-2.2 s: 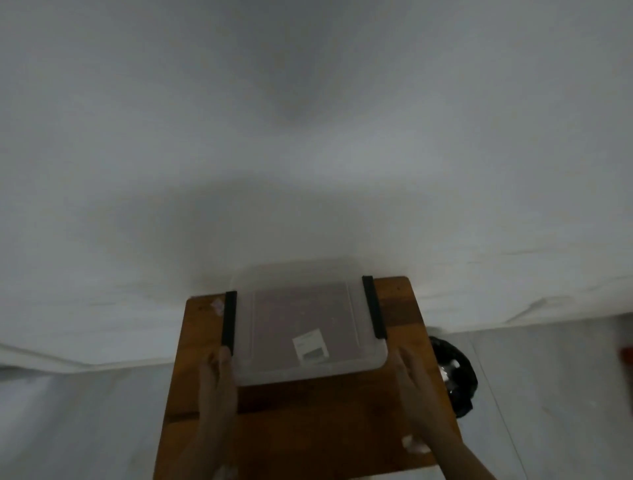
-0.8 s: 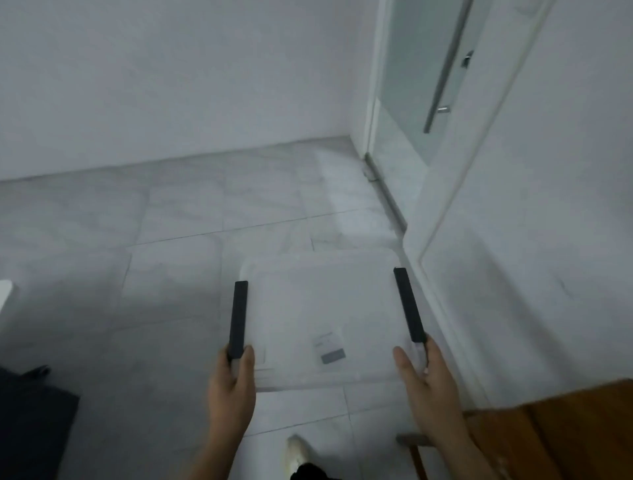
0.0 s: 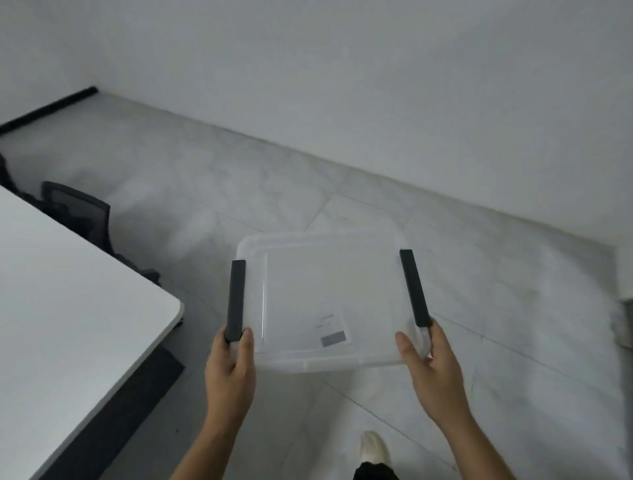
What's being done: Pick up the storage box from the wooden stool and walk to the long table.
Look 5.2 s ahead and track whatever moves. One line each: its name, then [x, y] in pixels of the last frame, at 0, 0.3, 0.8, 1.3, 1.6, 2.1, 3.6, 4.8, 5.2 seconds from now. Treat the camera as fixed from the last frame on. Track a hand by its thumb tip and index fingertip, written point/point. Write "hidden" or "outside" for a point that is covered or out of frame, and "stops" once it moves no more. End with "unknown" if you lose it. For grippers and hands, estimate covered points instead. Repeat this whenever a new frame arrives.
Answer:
clear plastic storage box with black latches: [328, 305] [240, 224] [182, 135] [130, 92] [86, 85] [54, 55] outside outside outside
clear plastic lid: [327, 297] [236, 216] [178, 127] [126, 85] [81, 77] [48, 48] outside outside outside
small white carton: [331, 332] [253, 242] [194, 152] [145, 107] [104, 98] [67, 69] outside outside outside
left hand: [247, 331]/[250, 332] [181, 261]/[181, 260] [139, 156]/[137, 159] [98, 102]/[96, 105] [60, 94]/[57, 97] [24, 58]/[23, 62] outside outside outside
right hand: [400, 334]/[410, 311] [298, 219]/[304, 204] [220, 125]/[228, 119] [163, 84]/[168, 82] [116, 73]/[120, 71] [79, 50]/[86, 50] outside outside outside

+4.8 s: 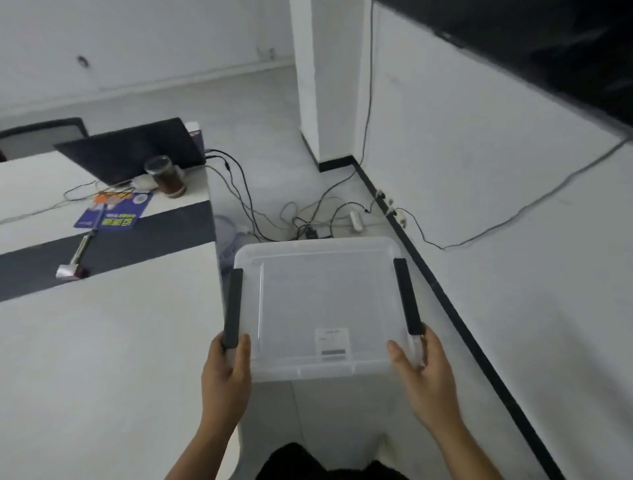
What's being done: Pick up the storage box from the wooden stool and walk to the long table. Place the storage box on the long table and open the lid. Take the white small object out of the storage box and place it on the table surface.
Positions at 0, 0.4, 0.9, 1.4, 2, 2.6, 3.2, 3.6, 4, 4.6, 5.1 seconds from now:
clear plastic storage box with black latches: [322, 312] [240, 243] [155, 241] [96, 242] [75, 243] [82, 244] stops
clear plastic lid: [321, 305] [237, 238] [150, 239] [92, 241] [70, 242] [73, 244] [74, 246] [67, 237] [110, 224] [179, 263] [179, 259]
small white carton: [332, 343] [268, 273] [196, 261] [143, 258] [125, 260] stops
left hand: [243, 336]/[241, 335] [191, 280]/[184, 286] [133, 275]/[124, 294] [66, 275]/[69, 291] [44, 280]/[37, 298] [43, 284]/[28, 304] [50, 282]/[44, 300] [26, 270]/[15, 284] [82, 256]/[71, 267] [176, 294]/[157, 307] [95, 270]/[70, 283]
right hand: [392, 343]/[407, 319] [290, 233]/[296, 216] [188, 211]/[195, 202] [118, 200]/[127, 201] [100, 202]/[102, 196] [97, 199]/[107, 200] [102, 195]/[106, 194] [99, 198]/[104, 196] [142, 191]/[145, 181] [198, 231]/[197, 222] [122, 210]/[115, 205]

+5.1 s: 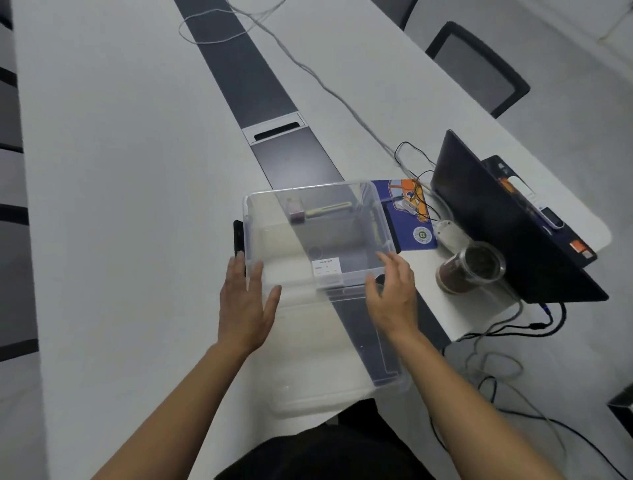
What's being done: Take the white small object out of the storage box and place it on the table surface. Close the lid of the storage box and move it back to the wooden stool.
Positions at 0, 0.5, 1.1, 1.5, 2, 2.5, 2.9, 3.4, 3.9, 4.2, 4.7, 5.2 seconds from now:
small white carton: [326, 269] [326, 273] [314, 256] [306, 291] [313, 321] [308, 311] [301, 309] [257, 322] [181, 331] [177, 310] stops
left hand: [274, 288]/[256, 265] [279, 287]/[270, 288] [277, 283]/[266, 273] [288, 282]/[283, 280] [301, 307]/[297, 294] [296, 332]/[304, 325] [282, 312]/[297, 313] [244, 324]/[248, 327] [170, 335]/[174, 337] [161, 314]/[173, 317] [159, 314]/[174, 322] [254, 347]/[257, 364]
right hand: [370, 274]/[379, 254] [327, 259]/[322, 250] [317, 258]/[321, 248] [313, 306]/[311, 290] [328, 306]/[320, 299] [321, 310]/[321, 299] [312, 310]/[312, 299] [269, 336]/[262, 320] [261, 384]/[266, 333] [261, 383]/[265, 333] [259, 380]/[263, 332] [365, 341]/[394, 325]

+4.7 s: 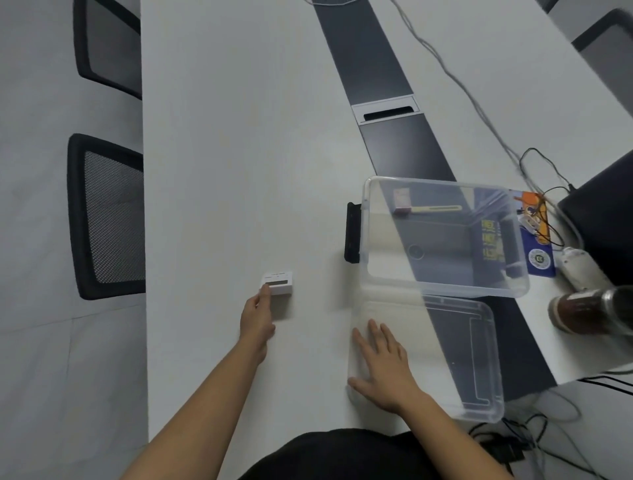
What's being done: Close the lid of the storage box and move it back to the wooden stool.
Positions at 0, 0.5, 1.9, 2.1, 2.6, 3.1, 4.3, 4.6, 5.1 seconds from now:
clear plastic storage box with black latches: [441, 237] [441, 237] [441, 237] [441, 237] [426, 279] [431, 280] [446, 316] [391, 430] outside
clear plastic lid: [426, 353] [419, 354] [431, 233] [430, 234] [421, 275] [425, 275] [432, 304] [372, 410] outside
left hand: [262, 285]/[269, 295] [350, 340]/[353, 359] [371, 243]/[361, 214] [369, 244]/[359, 216] [369, 288]/[326, 267] [398, 296]/[354, 275] [384, 345]/[342, 327] outside outside
right hand: [350, 374]/[356, 325] [463, 361]/[496, 351] [512, 263]/[523, 237] [512, 262]/[521, 240] [509, 301]/[530, 299] [487, 295]/[508, 292] [515, 319]/[522, 275] [456, 393]/[441, 311] outside

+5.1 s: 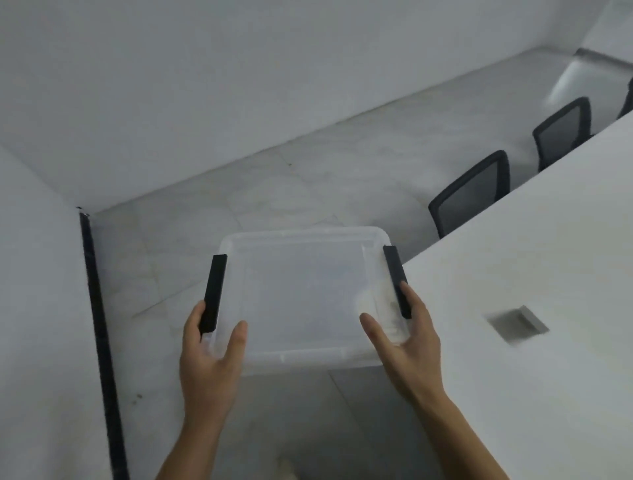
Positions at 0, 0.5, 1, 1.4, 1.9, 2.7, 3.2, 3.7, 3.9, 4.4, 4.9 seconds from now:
clear plastic storage box with black latches: [305, 301] [288, 173] [307, 71] [370, 42] [461, 20] outside outside outside outside outside outside
clear plastic lid: [305, 293] [289, 167] [308, 66] [372, 38] [464, 16] outside outside outside outside outside outside
left hand: [243, 323]/[205, 299] [244, 181]/[223, 164] [275, 73]/[261, 62] [345, 41]/[340, 35] [438, 18]/[435, 12] outside outside outside outside outside outside
right hand: [366, 317]/[403, 280] [325, 180]/[359, 170] [335, 73]/[361, 72] [384, 40]/[412, 47] [479, 15]/[508, 26] outside outside outside outside outside outside

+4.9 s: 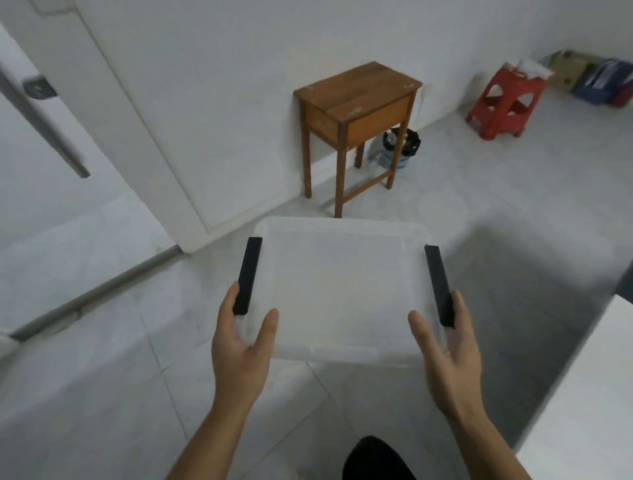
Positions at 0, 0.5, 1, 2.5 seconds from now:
clear plastic storage box with black latches: [342, 292] [352, 125] [342, 62] [340, 53]
clear plastic lid: [342, 286] [353, 122] [342, 60] [339, 52]
left hand: [275, 312]/[238, 280] [312, 137]/[290, 121] [316, 73]/[299, 66] [335, 59]/[315, 63]
right hand: [417, 322]/[453, 285] [395, 127]/[419, 130] [371, 57]/[391, 60] [358, 51]/[362, 44]

